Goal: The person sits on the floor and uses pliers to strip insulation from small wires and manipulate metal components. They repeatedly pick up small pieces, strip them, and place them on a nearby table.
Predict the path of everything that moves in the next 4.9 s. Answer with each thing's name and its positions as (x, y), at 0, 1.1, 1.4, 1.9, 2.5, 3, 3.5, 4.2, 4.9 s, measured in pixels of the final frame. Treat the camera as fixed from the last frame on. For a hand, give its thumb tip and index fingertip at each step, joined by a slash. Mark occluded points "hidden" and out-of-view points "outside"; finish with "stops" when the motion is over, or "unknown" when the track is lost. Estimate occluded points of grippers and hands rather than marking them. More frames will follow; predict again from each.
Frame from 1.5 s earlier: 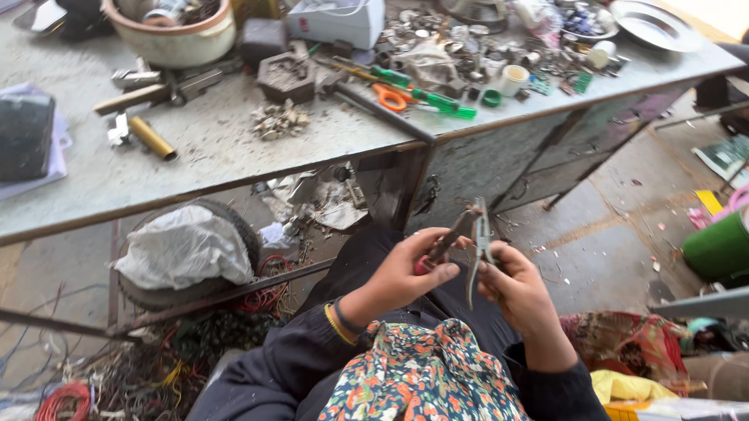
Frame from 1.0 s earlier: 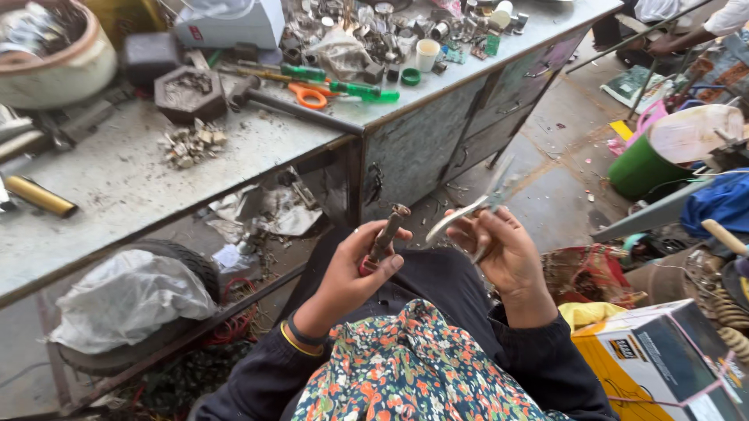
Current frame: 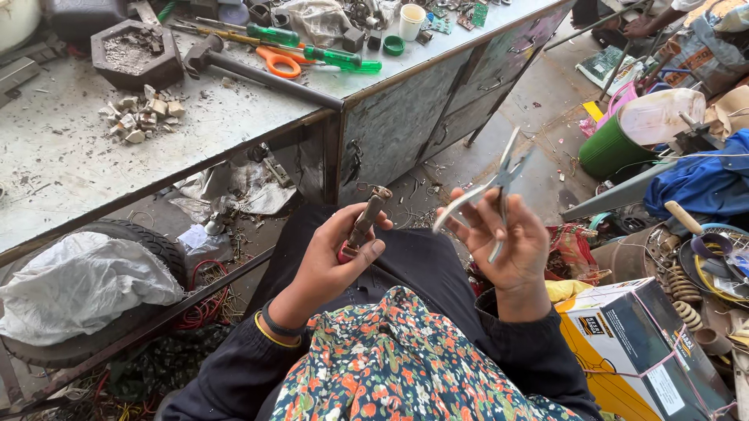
red-handled combination pliers: (360, 229) (355, 226) (352, 225) (367, 227) (368, 225) (369, 227) (368, 255) (359, 213) (364, 212)
silver needle-nose pliers: (496, 187) (509, 213) (488, 189) (438, 233) (455, 228) (462, 232) (466, 247) (484, 215) (460, 212)
small metal component with copper winding: (382, 192) (370, 191) (370, 184) (409, 202) (416, 207) (417, 215) (414, 243) (394, 178) (417, 194)
left hand: (381, 247)/(381, 215) (379, 240)/(378, 205) (377, 235)/(374, 200) (373, 235)/(374, 203) (361, 241)/(368, 201) (356, 239)/(368, 202) (369, 269)/(382, 235) (371, 223)/(364, 188) (358, 230)/(361, 189)
right hand: (521, 195)/(492, 195) (527, 233)/(500, 229) (525, 247)/(476, 195) (435, 276)/(434, 237) (440, 251)/(460, 237) (441, 252)/(463, 242) (448, 264)/(472, 248) (463, 239)/(476, 219) (448, 237)/(458, 220)

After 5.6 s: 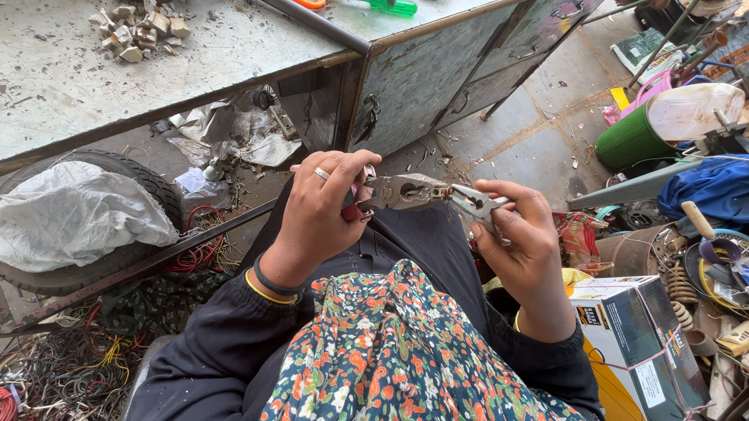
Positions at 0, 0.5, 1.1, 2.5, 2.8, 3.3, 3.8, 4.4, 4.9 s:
red-handled combination pliers: (379, 194) (395, 251) (409, 221) (410, 234) (402, 222) (413, 226) (418, 240) (418, 251) (415, 251)
silver needle-nose pliers: (489, 207) (506, 229) (534, 218) (521, 219) (418, 176) (394, 200) (398, 209) (401, 220) (402, 220)
small metal component with copper winding: (446, 192) (460, 252) (480, 219) (479, 224) (445, 187) (473, 205) (482, 227) (483, 238) (476, 240)
left hand: (358, 199)/(375, 158) (390, 271)/(414, 236) (385, 234)/(412, 199) (396, 250)/(418, 211) (411, 251)/(425, 220) (409, 242)/(417, 207) (399, 256)/(424, 218) (406, 269)/(428, 234) (416, 267)/(431, 234)
right hand: (475, 227)/(485, 223) (509, 234)/(500, 216) (490, 235)/(505, 216) (498, 234)/(498, 214) (438, 222)/(435, 211) (486, 225)/(498, 208) (485, 235)/(498, 224) (496, 239)/(499, 230) (486, 252)/(492, 237)

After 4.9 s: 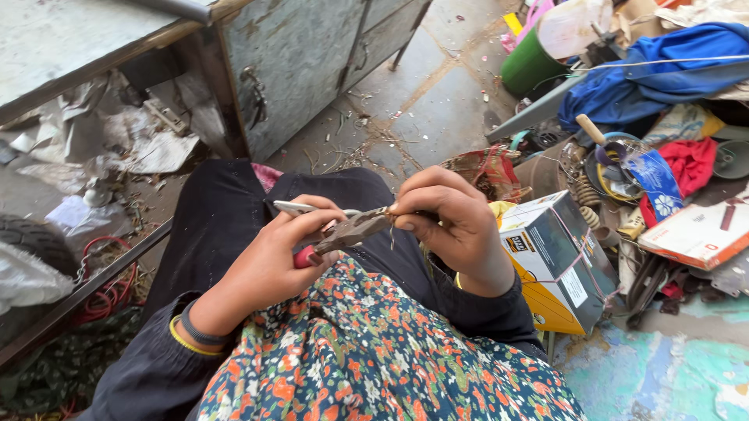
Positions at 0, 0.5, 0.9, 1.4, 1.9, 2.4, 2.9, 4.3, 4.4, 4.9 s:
red-handled combination pliers: (334, 240) (333, 240) (330, 240) (329, 240) (331, 239) (328, 237) (332, 241) (322, 223) stops
small metal component with copper winding: (389, 213) (389, 215) (388, 214) (384, 211) (381, 207) (381, 207) (383, 212) (365, 183) stops
right hand: (397, 224)/(399, 207) (397, 225)/(403, 209) (396, 239)/(404, 209) (388, 225)/(398, 205) (386, 218)/(391, 199) (402, 222)/(400, 204) (395, 223)/(392, 210) (402, 153)/(391, 139) (402, 153)/(397, 143) (410, 147)/(407, 148)

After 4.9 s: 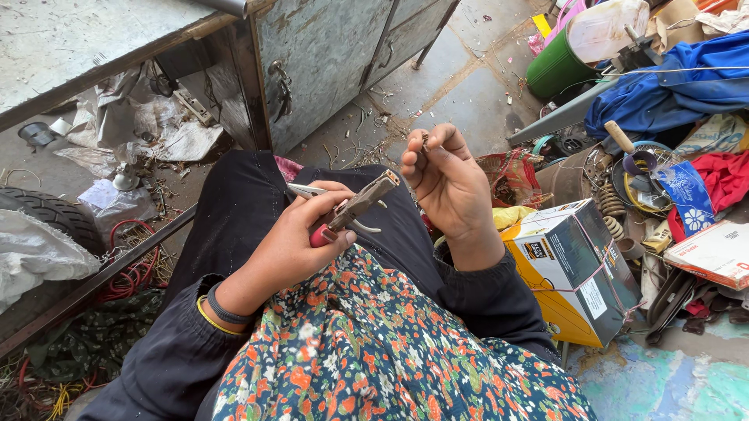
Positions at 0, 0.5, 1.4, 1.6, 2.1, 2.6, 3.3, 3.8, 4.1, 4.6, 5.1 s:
silver needle-nose pliers: (326, 199) (326, 197) (337, 202) (338, 202) (340, 204) stops
small metal component with copper winding: (391, 177) (381, 179) (392, 189) (395, 187) stops
left hand: (352, 239)/(356, 202) (351, 239)/(353, 202) (358, 245)/(364, 207) (360, 244)/(365, 208) (360, 246)/(365, 209) stops
right hand: (437, 139)/(434, 139) (490, 162)/(500, 145) (498, 183)/(484, 161) (493, 183)/(483, 164) (498, 177)/(495, 165) (492, 182)/(503, 174) (492, 181)/(490, 174) (487, 188)/(484, 169) (482, 187)/(483, 165) (484, 187)/(480, 172) (471, 198)/(466, 186)

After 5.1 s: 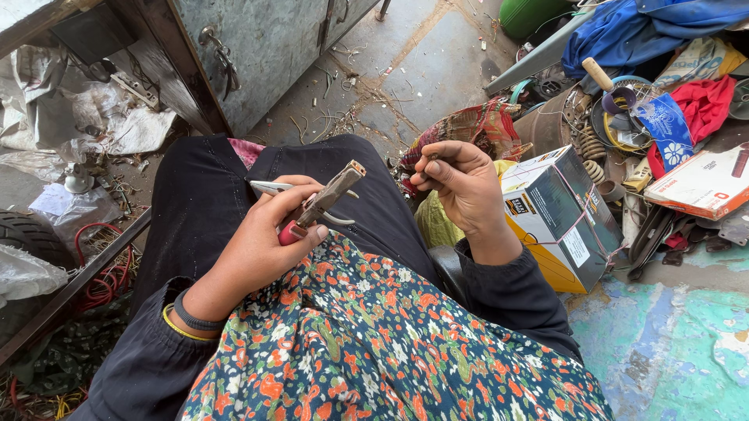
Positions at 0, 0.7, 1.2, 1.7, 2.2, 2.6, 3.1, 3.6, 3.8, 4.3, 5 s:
red-handled combination pliers: (312, 209) (311, 206) (314, 208) (97, 197) outside outside outside outside outside stops
silver needle-nose pliers: (295, 194) (305, 194) (310, 206) (160, 176) outside outside (58, 105) (179, 78) (181, 73) (176, 135) (285, 163)
small metal component with copper winding: (357, 167) (350, 153) (355, 161) outside hidden hidden hidden hidden hidden hidden hidden
left hand: (324, 234)/(326, 196) (328, 234)/(336, 204) (325, 243)/(339, 213) (186, 235)/(199, 147) outside outside outside outside outside (192, 146)/(216, 135) (281, 185)/(308, 171)
right hand: (437, 162)/(430, 150) (395, 181)/(395, 179) (361, 182)/(349, 155) outside outside outside (83, 97)/(85, 112) (207, 88)/(202, 103) (207, 86)/(200, 97) (288, 133)/(270, 116) (326, 102)/(319, 94)

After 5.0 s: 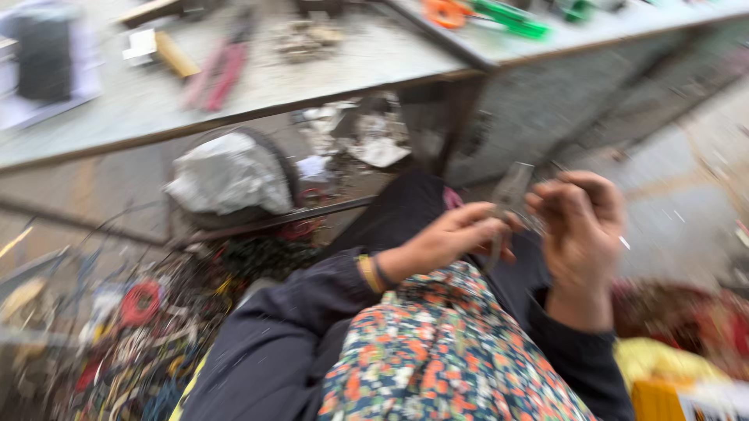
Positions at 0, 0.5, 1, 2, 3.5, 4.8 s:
silver needle-nose pliers: (506, 210) (477, 192) (575, 184) (590, 193) (508, 203) (532, 250)
black smartphone: (44, 53) (44, 53) (44, 53) outside hidden hidden
left hand: (494, 223)/(516, 226) (472, 204)/(488, 210) (185, 8)/outside (43, 40)/outside (502, 212)/(514, 205) (521, 262)/(535, 251)
right hand: (573, 187)/(571, 178) (471, 235)/(469, 221) (563, 197)/(557, 209) (580, 195)/(563, 213) (504, 221)/(504, 210) (616, 241)/(621, 230)

